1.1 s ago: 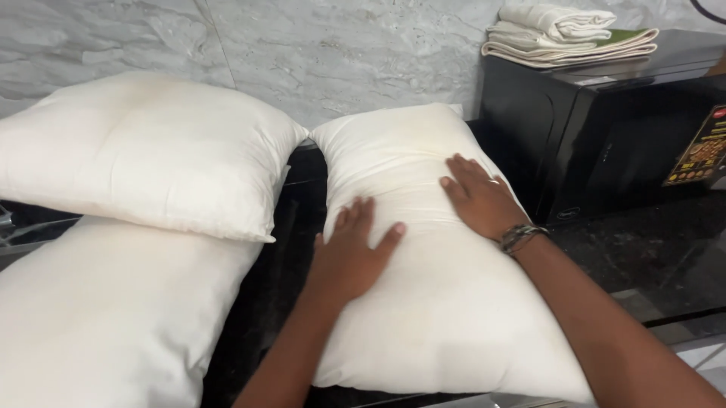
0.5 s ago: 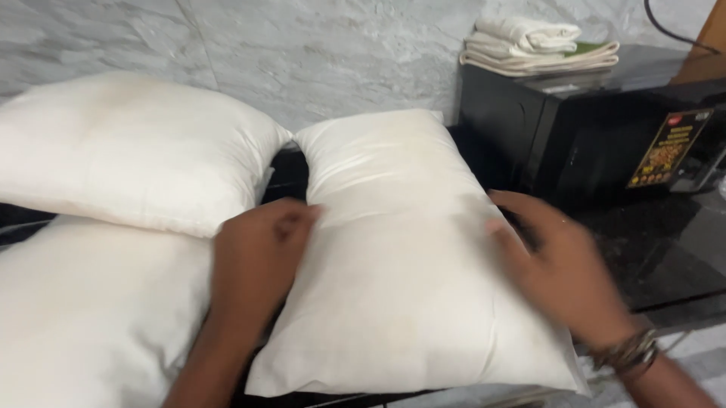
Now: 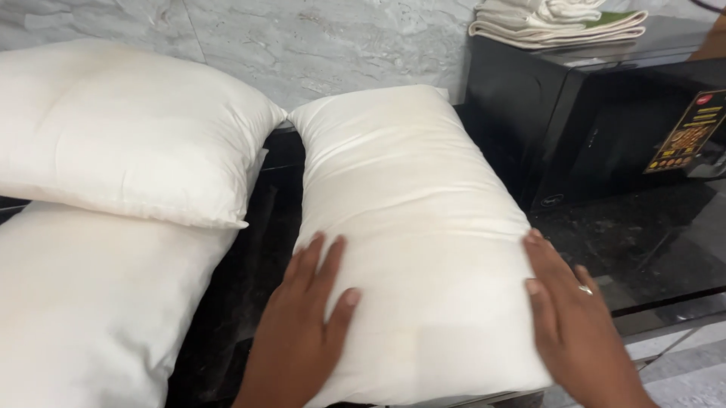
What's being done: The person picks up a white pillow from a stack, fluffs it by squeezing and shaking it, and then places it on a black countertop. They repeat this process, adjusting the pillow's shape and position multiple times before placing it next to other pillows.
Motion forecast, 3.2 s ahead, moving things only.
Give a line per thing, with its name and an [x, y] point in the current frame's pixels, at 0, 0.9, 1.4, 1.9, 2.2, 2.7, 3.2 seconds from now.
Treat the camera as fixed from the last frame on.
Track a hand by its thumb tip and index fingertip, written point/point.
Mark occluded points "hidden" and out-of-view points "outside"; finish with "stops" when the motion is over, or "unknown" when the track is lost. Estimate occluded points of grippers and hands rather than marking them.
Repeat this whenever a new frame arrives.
white pillow: [411, 244] [410, 237] [405, 241] [431, 239] [382, 200] [382, 250] [395, 241]
left hand: [358, 292]/[342, 241] [414, 326]/[369, 261] [366, 341]/[297, 278] [272, 397]/[251, 340] [294, 272]/[284, 238] [305, 372]/[297, 269] [413, 252]/[393, 204]
right hand: [530, 285]/[530, 243] [432, 306]/[442, 241] [512, 302]/[541, 255] [561, 282]/[586, 220] [464, 244]/[456, 192] [557, 318]/[482, 246] [387, 190]/[367, 175]

